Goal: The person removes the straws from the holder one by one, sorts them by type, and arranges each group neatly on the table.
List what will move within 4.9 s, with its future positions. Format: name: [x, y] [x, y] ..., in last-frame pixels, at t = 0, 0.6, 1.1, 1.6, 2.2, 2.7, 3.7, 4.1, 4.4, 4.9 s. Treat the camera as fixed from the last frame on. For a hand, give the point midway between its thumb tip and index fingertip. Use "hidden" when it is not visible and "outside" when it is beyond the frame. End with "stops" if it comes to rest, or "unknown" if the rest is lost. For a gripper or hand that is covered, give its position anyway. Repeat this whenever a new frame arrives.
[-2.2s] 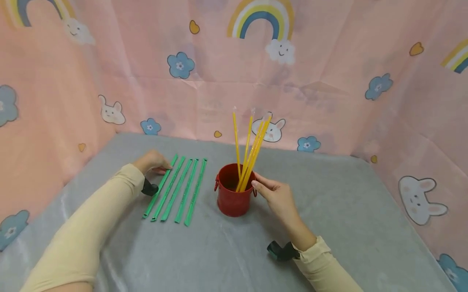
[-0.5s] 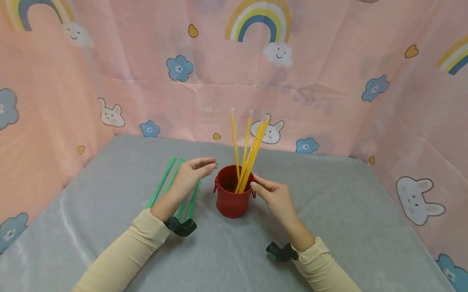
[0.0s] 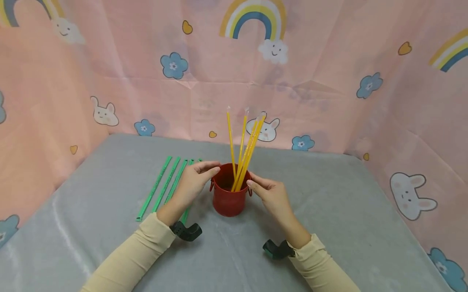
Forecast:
yellow wrapped straw: [249, 157] [249, 157] [249, 157] [249, 157] [249, 157] [249, 157] [249, 158] [250, 157] [253, 153] [260, 147]
right hand: [254, 176] [254, 177] [255, 176] [257, 168] [259, 160] [257, 157] [254, 158] [255, 155] [258, 151] [265, 144]

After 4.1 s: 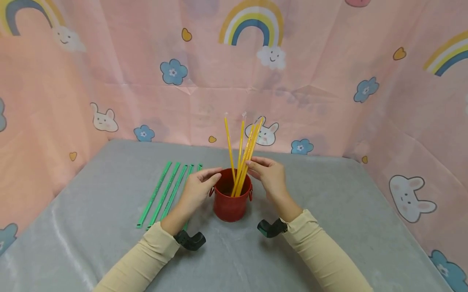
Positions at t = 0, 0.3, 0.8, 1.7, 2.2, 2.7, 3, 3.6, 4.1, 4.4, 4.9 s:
yellow wrapped straw: [249, 161] [252, 156] [259, 151] [271, 142] [288, 129] [286, 159] [284, 174] [277, 197] [274, 207] [274, 210] [273, 211]
right hand: [254, 159] [257, 155] [265, 148] [277, 138] [291, 127] [291, 150] [291, 163] [281, 185] [277, 194] [276, 197] [276, 200]

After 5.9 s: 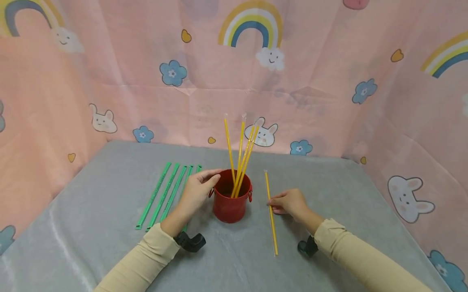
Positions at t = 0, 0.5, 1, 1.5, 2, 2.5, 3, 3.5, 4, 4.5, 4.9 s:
yellow wrapped straw: [246, 165] [246, 165] [246, 165] [246, 165] [246, 165] [246, 165] [249, 162] [252, 160] [253, 159] [256, 155] [263, 149]
right hand: [275, 201] [278, 193] [272, 172] [263, 160] [256, 157] [253, 158] [255, 156] [259, 154] [260, 154] [263, 150] [274, 140]

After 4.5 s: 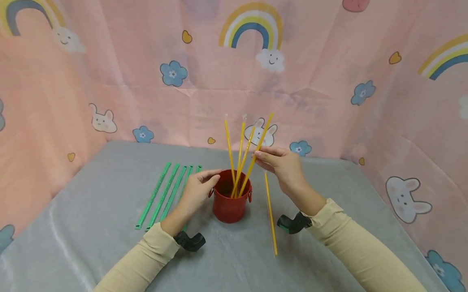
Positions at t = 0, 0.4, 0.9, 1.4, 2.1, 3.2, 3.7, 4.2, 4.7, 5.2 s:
yellow wrapped straw: [256, 155] [263, 150] [281, 142] [287, 160] [286, 194] [284, 204] [284, 204] [281, 209] [281, 213] [281, 214]
right hand: [262, 150] [274, 140] [292, 131] [298, 144] [292, 171] [287, 181] [287, 183] [283, 188] [283, 192] [283, 195]

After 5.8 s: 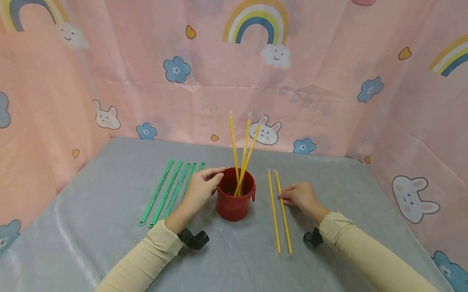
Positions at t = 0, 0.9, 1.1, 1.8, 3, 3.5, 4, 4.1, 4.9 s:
yellow wrapped straw: [246, 162] [246, 162] [246, 162] [246, 162] [249, 161] [252, 161] [258, 160] [259, 159] [266, 157]
right hand: [286, 195] [288, 187] [283, 177] [267, 165] [254, 159] [258, 157] [266, 154] [268, 153] [273, 150]

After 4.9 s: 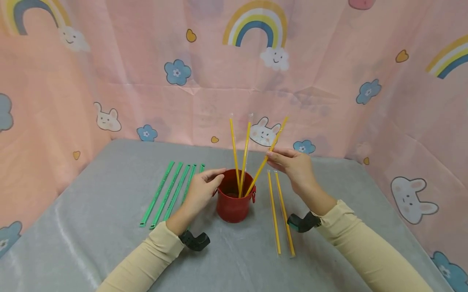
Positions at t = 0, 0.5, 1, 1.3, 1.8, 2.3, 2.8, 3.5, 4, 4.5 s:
yellow wrapped straw: [266, 158] [272, 155] [275, 154] [281, 153] [298, 152] [304, 165] [309, 173] [304, 190] [301, 200] [299, 206]
right hand: [273, 151] [280, 147] [286, 144] [294, 140] [310, 140] [316, 148] [318, 155] [308, 170] [304, 180] [300, 187]

